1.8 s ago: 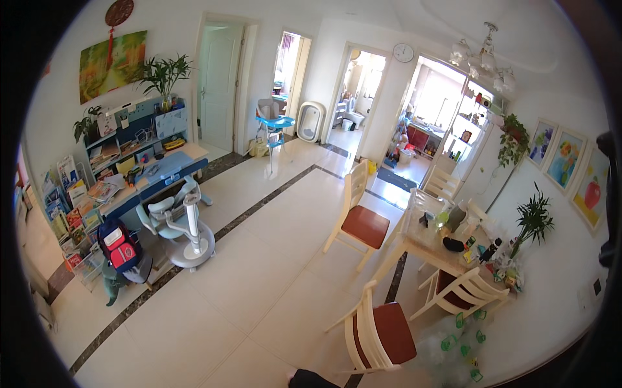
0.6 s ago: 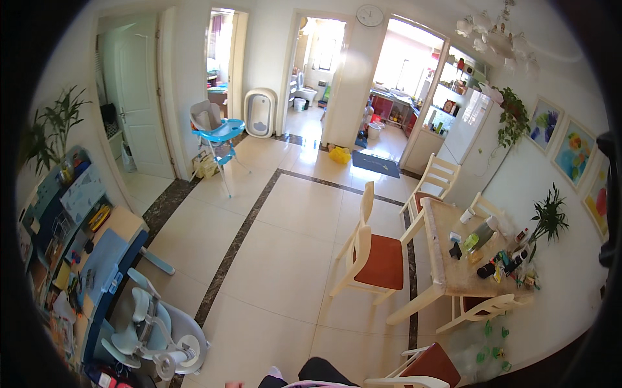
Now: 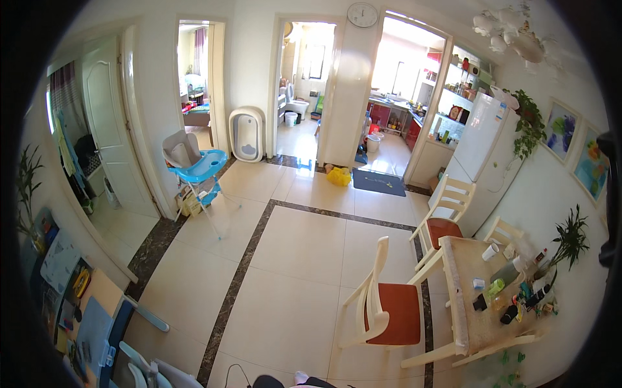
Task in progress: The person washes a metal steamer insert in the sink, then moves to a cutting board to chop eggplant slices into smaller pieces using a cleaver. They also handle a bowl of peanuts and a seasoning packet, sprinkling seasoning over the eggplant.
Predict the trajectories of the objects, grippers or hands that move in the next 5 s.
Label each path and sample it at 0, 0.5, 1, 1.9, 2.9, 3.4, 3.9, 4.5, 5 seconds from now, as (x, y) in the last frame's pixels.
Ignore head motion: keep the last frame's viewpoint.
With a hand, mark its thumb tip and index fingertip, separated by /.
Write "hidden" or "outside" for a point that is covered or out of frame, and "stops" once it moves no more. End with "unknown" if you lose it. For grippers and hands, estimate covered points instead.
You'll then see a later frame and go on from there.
left hand: (247, 385)/(243, 386) (232, 333)/(230, 335) (271, 223)/(273, 222) (304, 202)/(303, 210) (369, 82)/(372, 80) unknown

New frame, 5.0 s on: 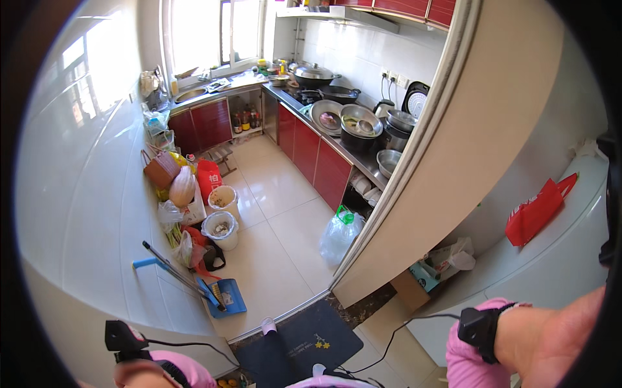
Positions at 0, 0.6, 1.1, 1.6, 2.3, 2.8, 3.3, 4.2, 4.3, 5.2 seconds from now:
right hand: (509, 357)/(505, 317) (300, 194)/(295, 193) (278, 219)/(283, 227) (299, 173)/(299, 178) (301, 124)/(300, 126) (322, 102)/(324, 103) (340, 107)/(345, 111) (349, 111)/(352, 114) (349, 112)/(353, 115) (356, 110)/(357, 110)

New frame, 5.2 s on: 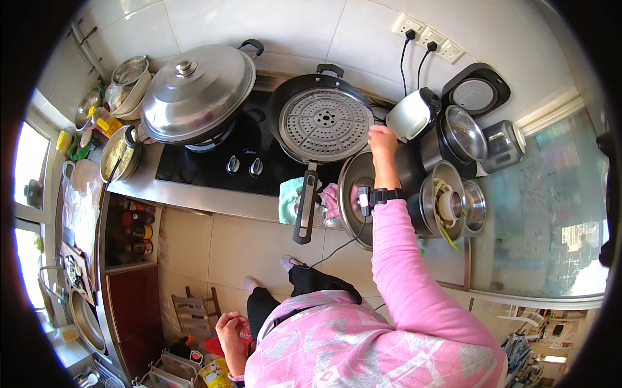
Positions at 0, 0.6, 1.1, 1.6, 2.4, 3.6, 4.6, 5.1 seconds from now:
round perforated metal steamer insert: (327, 121) (324, 120) (327, 94) (337, 64) (168, 114) (96, 343) (97, 341) (96, 335)
left hand: (235, 317)/(237, 315) (236, 329)/(237, 326) (236, 327)/(237, 324) (225, 336)/(226, 333) (204, 354)/(204, 350) (121, 351)/(121, 346) (108, 346)/(109, 345) (103, 338)/(104, 336)
right hand: (373, 131)/(369, 127) (320, 125)/(320, 122) (328, 98)/(326, 94) (348, 69)/(347, 61) (203, 99)/(194, 94) (105, 339)/(105, 342) (103, 312)/(103, 316) (98, 327)/(98, 329)

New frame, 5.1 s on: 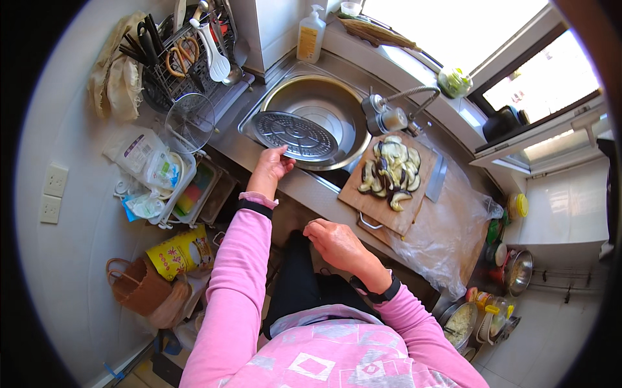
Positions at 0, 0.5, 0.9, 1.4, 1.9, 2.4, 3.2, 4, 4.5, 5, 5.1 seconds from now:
round perforated metal steamer insert: (294, 136) (310, 131) (319, 139) (313, 125) (285, 122) stops
left hand: (286, 144)/(287, 147) (296, 147)/(298, 150) (296, 156)/(298, 162) (293, 137)/(292, 141) (249, 137)/(251, 137) (242, 138)/(245, 139) stops
right hand: (317, 240)/(312, 235) (270, 163)/(269, 159) (276, 155)/(274, 149) (288, 154)/(286, 149) (331, 130)/(334, 128) (327, 117)/(329, 117) (331, 125)/(330, 120) (330, 116)/(330, 120) stops

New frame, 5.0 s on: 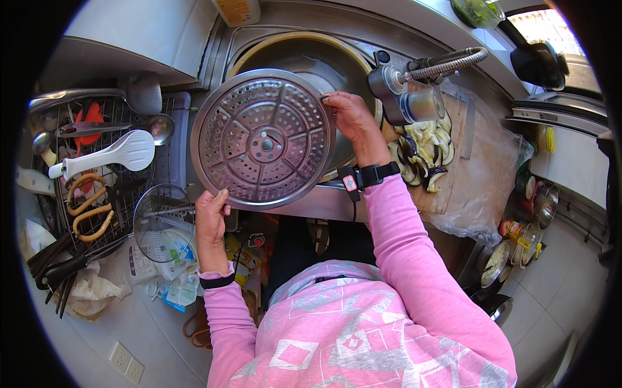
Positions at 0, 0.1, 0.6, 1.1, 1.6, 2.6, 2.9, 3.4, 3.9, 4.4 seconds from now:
round perforated metal steamer insert: (263, 140) (264, 140) (249, 134) (262, 138) (254, 138) (272, 125) (293, 157) (285, 154) (292, 130) (300, 109)
left hand: (224, 189)/(226, 188) (225, 190)/(227, 188) (217, 185)/(218, 183) (218, 187)/(220, 185) (214, 188)/(215, 187) (228, 187)/(227, 178) (245, 192)/(246, 179) (235, 196)/(237, 180) (237, 171)/(238, 164) (276, 144)/(276, 146)
right hand: (326, 98)/(321, 97) (324, 96)/(320, 97) (343, 126)/(345, 120) (330, 93)/(321, 99) (338, 93)/(333, 97) (353, 176)/(351, 175) (352, 176)/(347, 169) (353, 175)/(350, 164) (354, 176)/(353, 170) (353, 179)/(353, 174)

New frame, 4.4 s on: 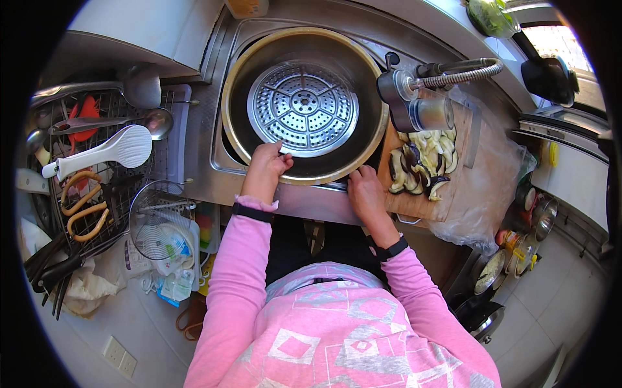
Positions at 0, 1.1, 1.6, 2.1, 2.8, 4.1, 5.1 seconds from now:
round perforated metal steamer insert: (303, 107) (250, 68) (204, 61) (199, 65) (190, 51) (187, 18) (189, 18)
left hand: (277, 141)/(277, 143) (233, 136)/(238, 136) (191, 129)/(192, 124) (187, 130)/(189, 126) (181, 118)/(182, 117) (200, 103)/(183, 88) (172, 59)/(171, 66)
right hand: (354, 182)/(354, 176) (349, 186)/(350, 181) (349, 187)/(349, 184) (353, 171)/(353, 166) (331, 150)/(330, 145) (330, 155)/(326, 142) (312, 145)/(311, 135)

